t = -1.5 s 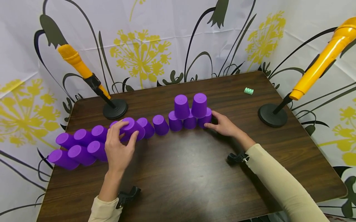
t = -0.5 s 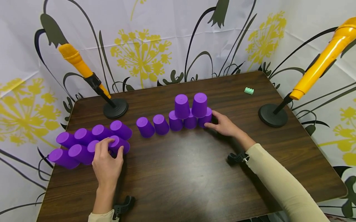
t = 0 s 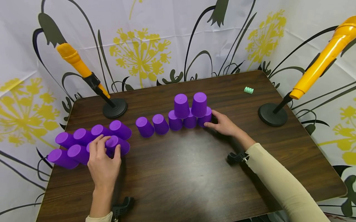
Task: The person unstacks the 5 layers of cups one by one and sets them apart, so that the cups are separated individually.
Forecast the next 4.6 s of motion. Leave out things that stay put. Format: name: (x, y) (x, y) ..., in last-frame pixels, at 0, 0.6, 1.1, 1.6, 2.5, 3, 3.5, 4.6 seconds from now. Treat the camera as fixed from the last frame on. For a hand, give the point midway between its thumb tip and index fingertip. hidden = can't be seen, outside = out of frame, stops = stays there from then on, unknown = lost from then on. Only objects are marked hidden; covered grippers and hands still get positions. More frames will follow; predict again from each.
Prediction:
purple plastic cup: (181, 106) (181, 106) (182, 106) (180, 108) (66, 167) (58, 175) stops
left hand: (109, 141) (150, 117) (177, 105) (174, 108) (59, 165) (49, 171) (48, 175) (163, 126)

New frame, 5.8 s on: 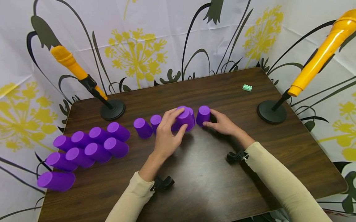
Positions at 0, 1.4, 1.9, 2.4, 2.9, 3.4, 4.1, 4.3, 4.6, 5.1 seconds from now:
purple plastic cup: (185, 118) (79, 174) (77, 175) (72, 175) stops
purple plastic cup: (143, 128) (143, 128) (143, 128) (143, 128) (144, 127) (145, 130) (100, 169) stops
left hand: (178, 117) (69, 171) (62, 166) (139, 134) (139, 121) (138, 125) (90, 164) stops

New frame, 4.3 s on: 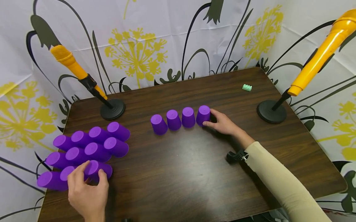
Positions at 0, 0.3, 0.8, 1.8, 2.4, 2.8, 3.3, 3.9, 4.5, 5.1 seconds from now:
purple plastic cup: (159, 124) (159, 124) (159, 124) (159, 124) (159, 124) (160, 124) (157, 131) (120, 162) (116, 163) (116, 163)
left hand: (89, 165) (89, 165) (88, 165) (131, 138) (151, 123) (151, 122) (146, 129) (110, 161) (106, 163) (103, 163)

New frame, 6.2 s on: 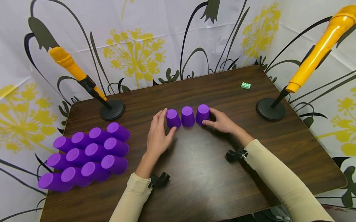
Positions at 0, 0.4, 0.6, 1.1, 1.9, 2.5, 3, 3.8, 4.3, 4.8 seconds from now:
purple plastic cup: (174, 119) (173, 119) (170, 122) (140, 139) (136, 141) (134, 140) stops
purple plastic cup: (187, 117) (187, 117) (187, 117) (187, 117) (187, 117) (187, 117) (188, 116) (169, 139) (138, 156) (136, 158)
left hand: (165, 119) (168, 115) (163, 118) (135, 133) (129, 135) (162, 124) (181, 116) (161, 135) (130, 154) (128, 155)

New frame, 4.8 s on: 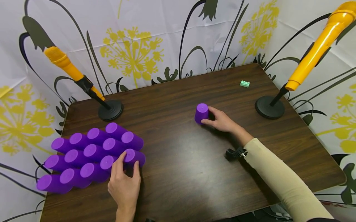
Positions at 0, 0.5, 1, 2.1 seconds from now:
purple plastic cup: (201, 113) (190, 115) (154, 120) hidden
right hand: (195, 115) (183, 116) (149, 121) unknown

